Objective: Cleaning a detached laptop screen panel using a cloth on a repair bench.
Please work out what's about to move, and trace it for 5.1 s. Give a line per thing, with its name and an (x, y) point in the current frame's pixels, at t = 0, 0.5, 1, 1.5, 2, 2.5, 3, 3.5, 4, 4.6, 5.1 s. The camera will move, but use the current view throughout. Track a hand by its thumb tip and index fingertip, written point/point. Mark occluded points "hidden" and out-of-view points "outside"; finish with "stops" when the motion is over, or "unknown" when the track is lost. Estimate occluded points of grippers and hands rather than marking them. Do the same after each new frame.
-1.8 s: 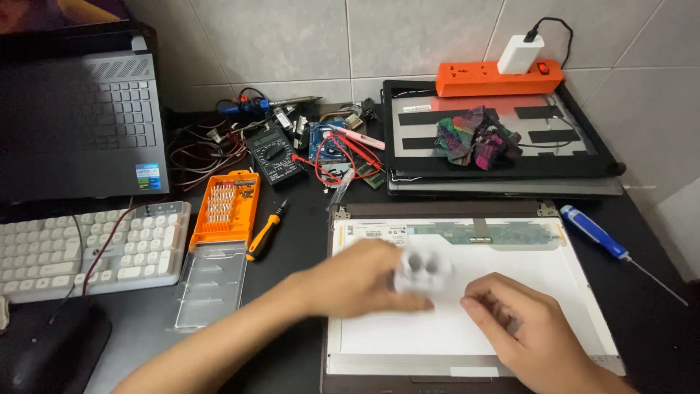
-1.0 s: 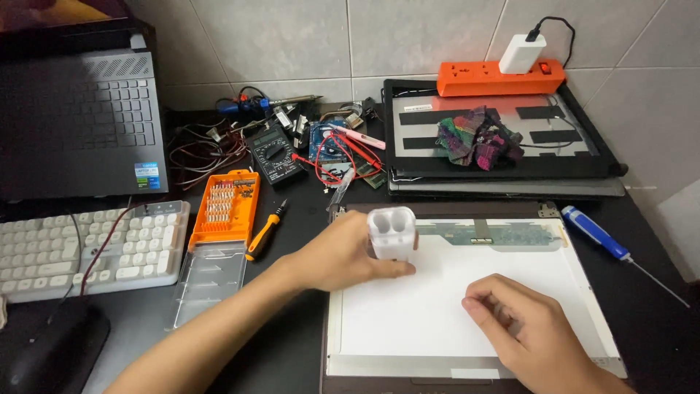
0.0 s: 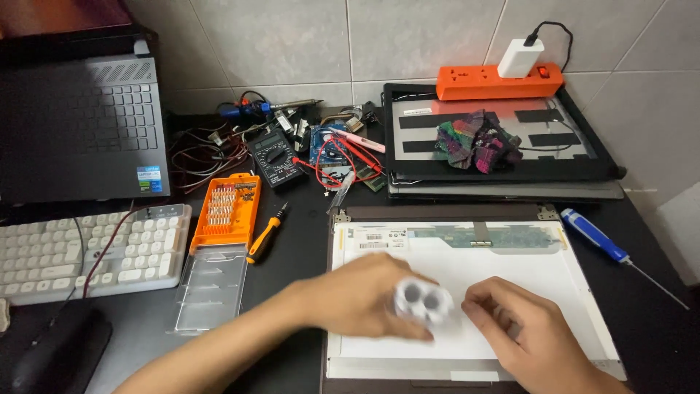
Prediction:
white plastic cleaning brush tool with two holes: (422, 302) (415, 290) (404, 290) (415, 307) (404, 322) (415, 335) (393, 275) (387, 249) (389, 259) (395, 270) (411, 308)
left hand: (428, 339)/(423, 318) (414, 328)/(405, 306) (408, 334)/(419, 310) (417, 350)/(412, 325) (406, 374)/(423, 351) (410, 386)/(418, 362) (398, 327)/(407, 308) (399, 295)/(401, 276) (400, 307)/(403, 293) (399, 321)/(395, 306) (404, 358)/(399, 335)

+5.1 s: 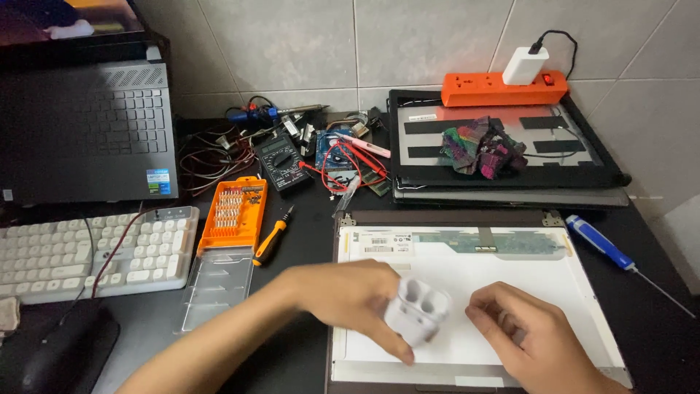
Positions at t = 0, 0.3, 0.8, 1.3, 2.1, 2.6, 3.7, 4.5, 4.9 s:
white plastic cleaning brush tool with two holes: (417, 311) (415, 275) (401, 263) (402, 281) (402, 253) (394, 250) (387, 316) (346, 269) (358, 326)
left hand: (409, 360)/(404, 338) (422, 325)/(422, 307) (410, 312)/(416, 292) (402, 329)/(396, 307) (411, 303)/(405, 289) (403, 298)/(401, 282) (377, 364)/(392, 348) (347, 321)/(368, 304) (333, 376)/(366, 369)

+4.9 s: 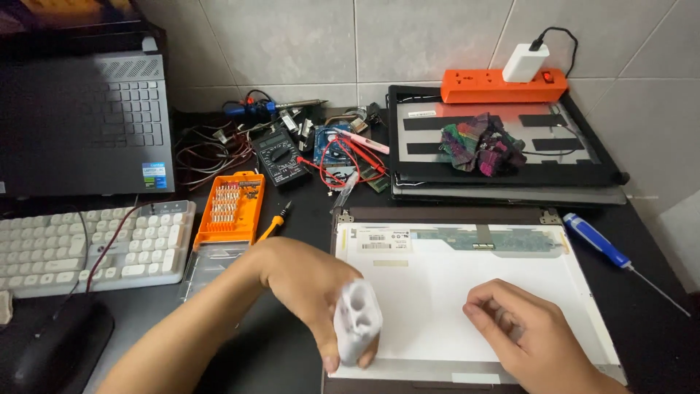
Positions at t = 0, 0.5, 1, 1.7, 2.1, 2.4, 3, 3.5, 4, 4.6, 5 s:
white plastic cleaning brush tool with two holes: (357, 321) (362, 339) (400, 291) (423, 343) (409, 267) (414, 331) (433, 330) (443, 318) (416, 240) (413, 239) (439, 281)
left hand: (331, 371)/(364, 363) (330, 386)/(363, 382) (400, 344)/(419, 324) (412, 390)/(438, 373) (412, 311)/(410, 291) (403, 379)/(410, 357) (420, 373)/(436, 352) (431, 357)/(432, 332) (423, 283)/(416, 271) (423, 283)/(406, 275) (440, 332)/(423, 316)

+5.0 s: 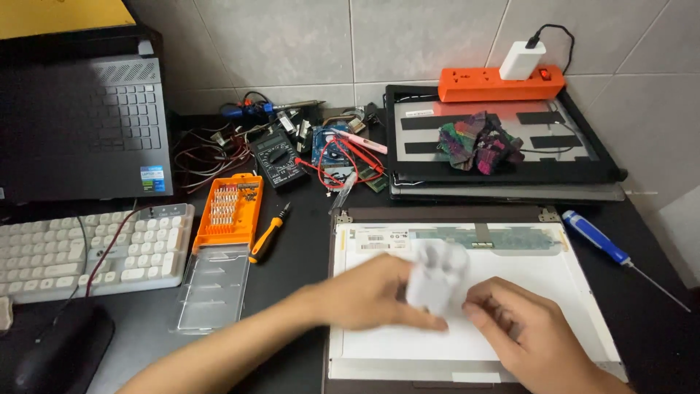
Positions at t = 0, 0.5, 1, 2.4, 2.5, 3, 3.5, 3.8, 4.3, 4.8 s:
white plastic cleaning brush tool with two holes: (437, 277) (456, 313) (463, 330) (451, 307) (426, 262) (475, 360) (446, 291) (454, 321) (463, 360) (428, 284)
left hand: (439, 328)/(422, 313) (451, 362)/(434, 336) (454, 365)/(451, 341) (449, 339)/(455, 318) (432, 292)/(431, 281) (461, 382)/(479, 358) (448, 322)/(450, 305) (454, 354)/(455, 330) (451, 368)/(480, 336) (414, 281)/(427, 261)
right hand: (469, 309)/(466, 312) (475, 317)/(463, 309) (480, 325)/(469, 318) (477, 318)/(468, 315) (469, 310)/(470, 319) (473, 314)/(471, 317) (475, 319)/(469, 316) (474, 324)/(468, 316) (470, 314)/(468, 319) (469, 311)/(469, 316)

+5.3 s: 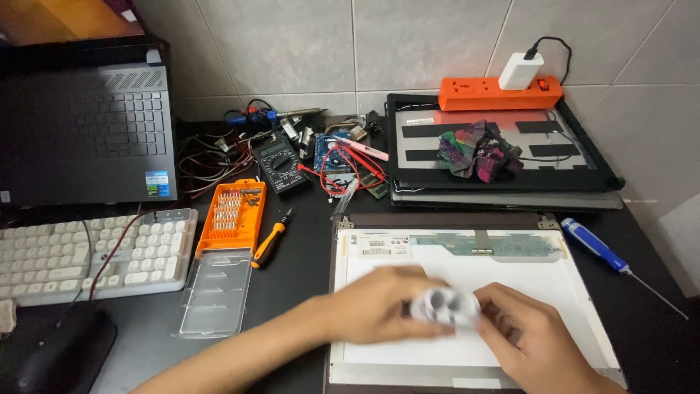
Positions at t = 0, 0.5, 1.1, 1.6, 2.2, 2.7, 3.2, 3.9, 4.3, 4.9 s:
white plastic cleaning brush tool with two holes: (445, 308) (463, 369) (461, 367) (448, 311) (446, 299) (418, 259) (450, 331) (427, 276) (448, 326) (437, 304)
left hand: (446, 335)/(450, 315) (452, 384)/(475, 357) (452, 378)/(470, 349) (444, 332)/(456, 303) (434, 312)/(444, 281) (430, 289)/(428, 274) (443, 348)/(467, 315) (440, 304)/(441, 287) (453, 358)/(460, 332) (448, 333)/(449, 310)

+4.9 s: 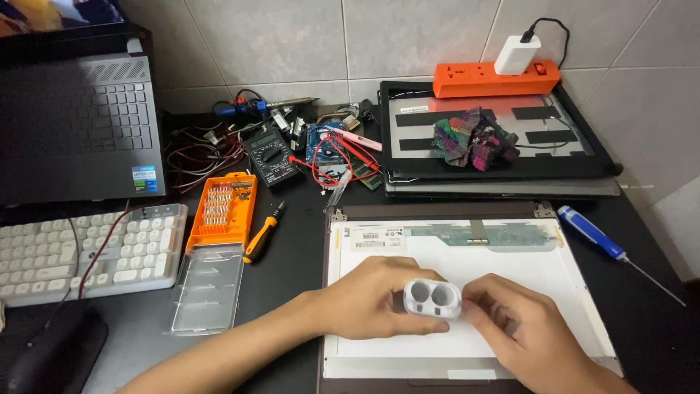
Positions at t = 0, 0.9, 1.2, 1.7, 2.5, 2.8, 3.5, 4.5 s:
white plastic cleaning brush tool with two holes: (432, 299) (402, 253) (432, 311) (441, 315) (415, 260) (448, 327) (459, 359) (428, 292)
left hand: (443, 329)/(444, 305) (427, 292)/(424, 277) (436, 359)/(436, 341) (439, 354)/(433, 326) (427, 294)/(418, 283) (443, 365)/(444, 338) (450, 388)/(464, 358) (409, 285)/(433, 269)

